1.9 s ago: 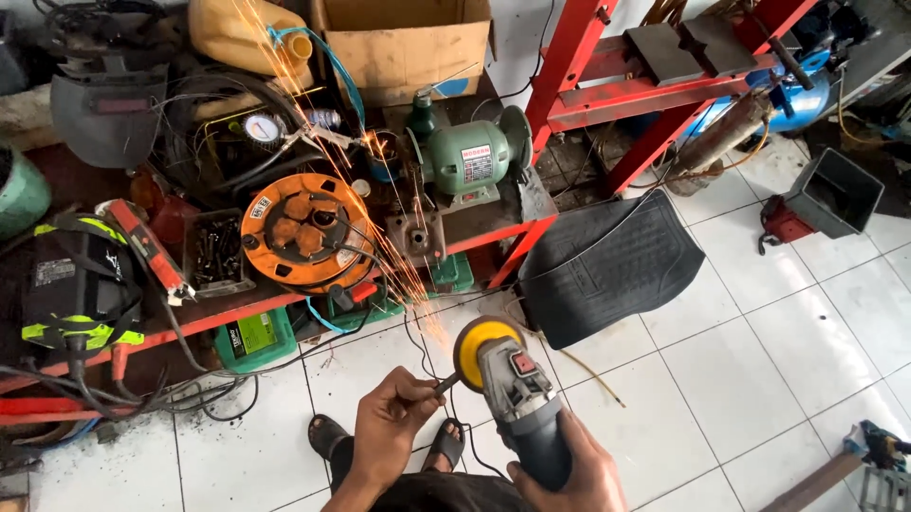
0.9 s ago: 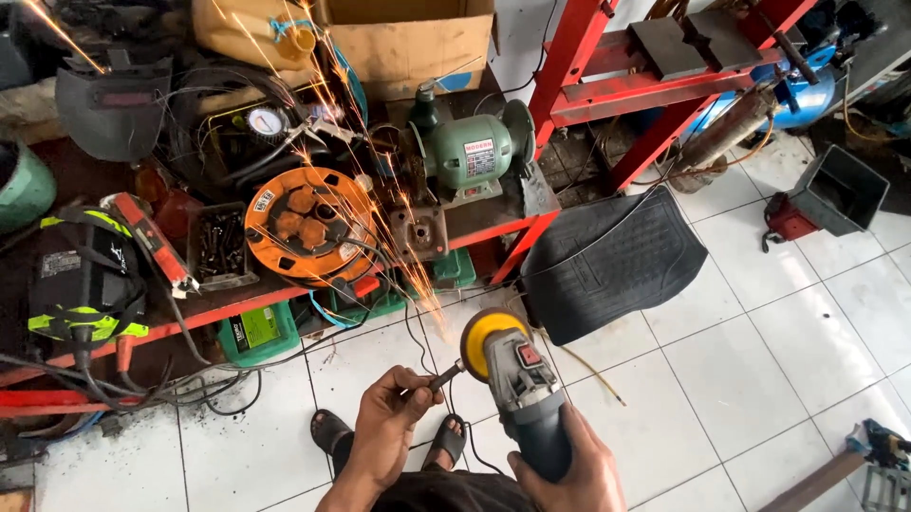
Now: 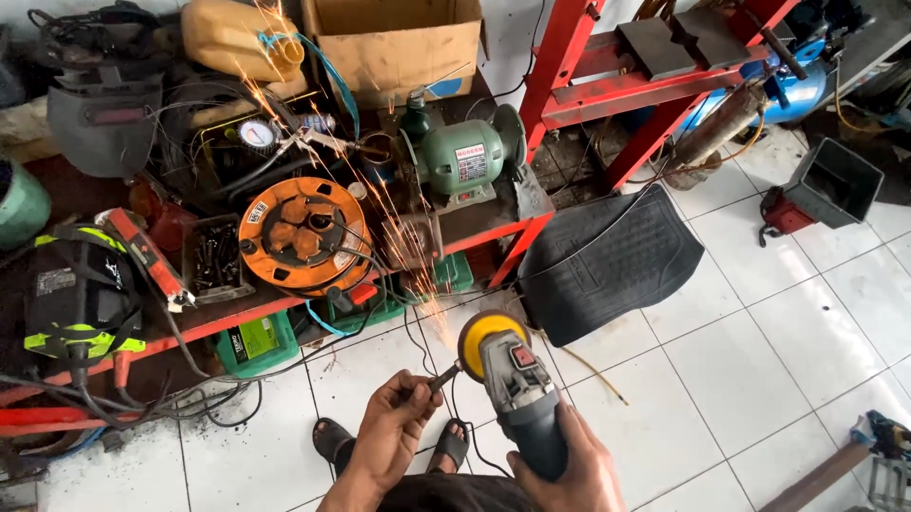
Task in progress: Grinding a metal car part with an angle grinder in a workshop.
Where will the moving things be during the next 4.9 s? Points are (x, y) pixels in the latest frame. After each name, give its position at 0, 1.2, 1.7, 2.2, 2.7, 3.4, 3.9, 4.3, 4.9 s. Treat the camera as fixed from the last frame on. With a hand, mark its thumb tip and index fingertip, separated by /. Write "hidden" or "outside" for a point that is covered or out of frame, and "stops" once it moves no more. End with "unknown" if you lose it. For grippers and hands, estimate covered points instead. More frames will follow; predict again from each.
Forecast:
angle grinder with yellow disc: (520, 384) (609, 389) (600, 386) (544, 388) (525, 384) (521, 386) stops
steel bolt: (443, 378) (426, 411) (436, 374) (443, 377) (443, 379) (443, 382) stops
left hand: (424, 390)/(421, 391) (414, 405)/(409, 394) (422, 398)/(412, 380) (429, 401)/(425, 398) (429, 403)/(430, 397) (427, 405)/(431, 403) stops
right hand: (513, 463)/(546, 388) (577, 450)/(617, 398) (571, 450)/(607, 405) (533, 464)/(553, 396) (520, 464)/(534, 398) (520, 466)/(546, 392) (519, 467)/(549, 394) (514, 472)/(537, 401) (519, 472)/(538, 397)

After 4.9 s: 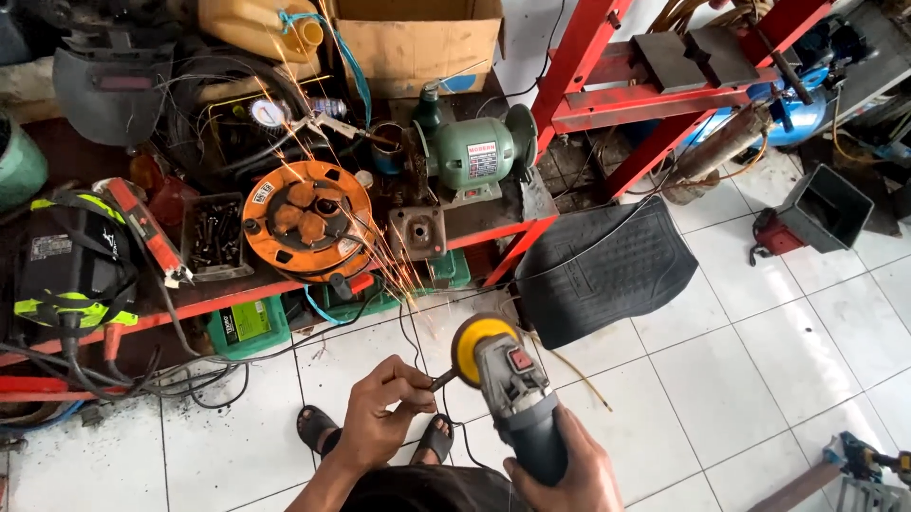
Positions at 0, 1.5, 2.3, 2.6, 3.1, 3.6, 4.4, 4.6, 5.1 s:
angle grinder with yellow disc: (515, 388) (515, 386) (516, 387) (513, 386) (508, 391) (511, 389) (516, 375) (559, 370) (573, 385)
left hand: (420, 401)/(425, 399) (422, 402)/(422, 400) (433, 403)/(422, 396) (430, 401)/(422, 395) (429, 397)/(421, 392) (424, 389)/(416, 390) (410, 374)/(411, 376) (408, 376)/(412, 380) (417, 383)/(416, 368)
right hand: (512, 469)/(535, 396) (509, 464)/(535, 398) (509, 464)/(537, 395) (508, 463)/(536, 392) (508, 466)/(534, 392) (507, 461)/(538, 390) (505, 450)/(540, 381) (532, 440)/(565, 388) (544, 449)/(572, 404)

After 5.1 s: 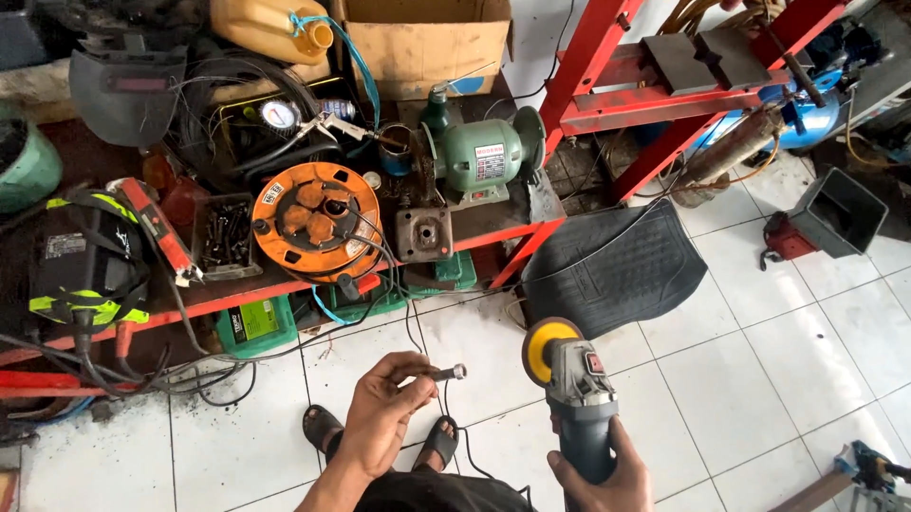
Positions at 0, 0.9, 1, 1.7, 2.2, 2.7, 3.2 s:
steel bolt: (446, 374) (442, 403) (434, 411) (425, 432) (455, 404) (426, 423) (433, 409)
left hand: (425, 384)/(424, 369) (425, 414)/(425, 396) (416, 415)/(419, 399) (406, 431)/(407, 410) (430, 422)/(430, 409) (398, 422)/(407, 406) (397, 422)/(401, 411)
right hand: (552, 451)/(579, 406) (561, 456)/(592, 410) (564, 460)/(592, 411) (574, 461)/(603, 408) (566, 464)/(586, 413) (569, 465)/(589, 413) (566, 468)/(597, 415)

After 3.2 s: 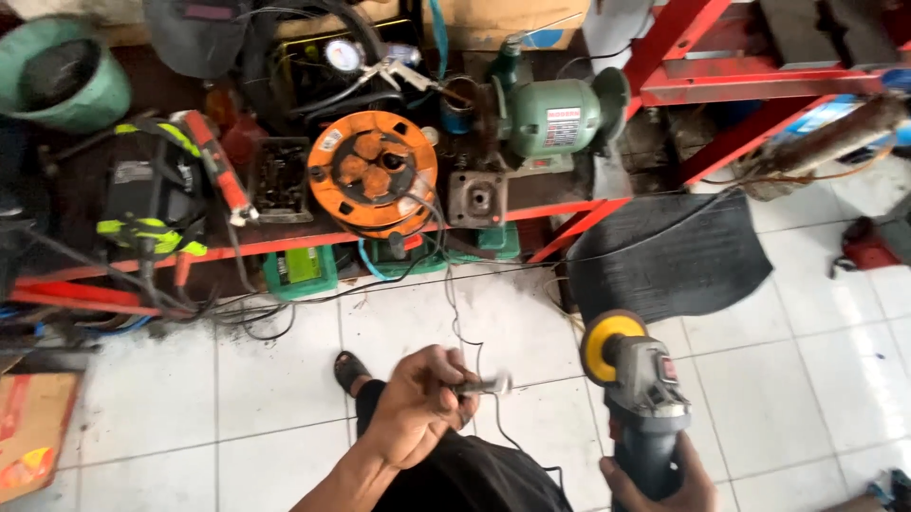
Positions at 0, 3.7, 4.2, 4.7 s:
angle grinder with yellow disc: (645, 394) hidden outside (593, 502)
left hand: (448, 395)/(450, 383) (465, 221)/(465, 231) unknown

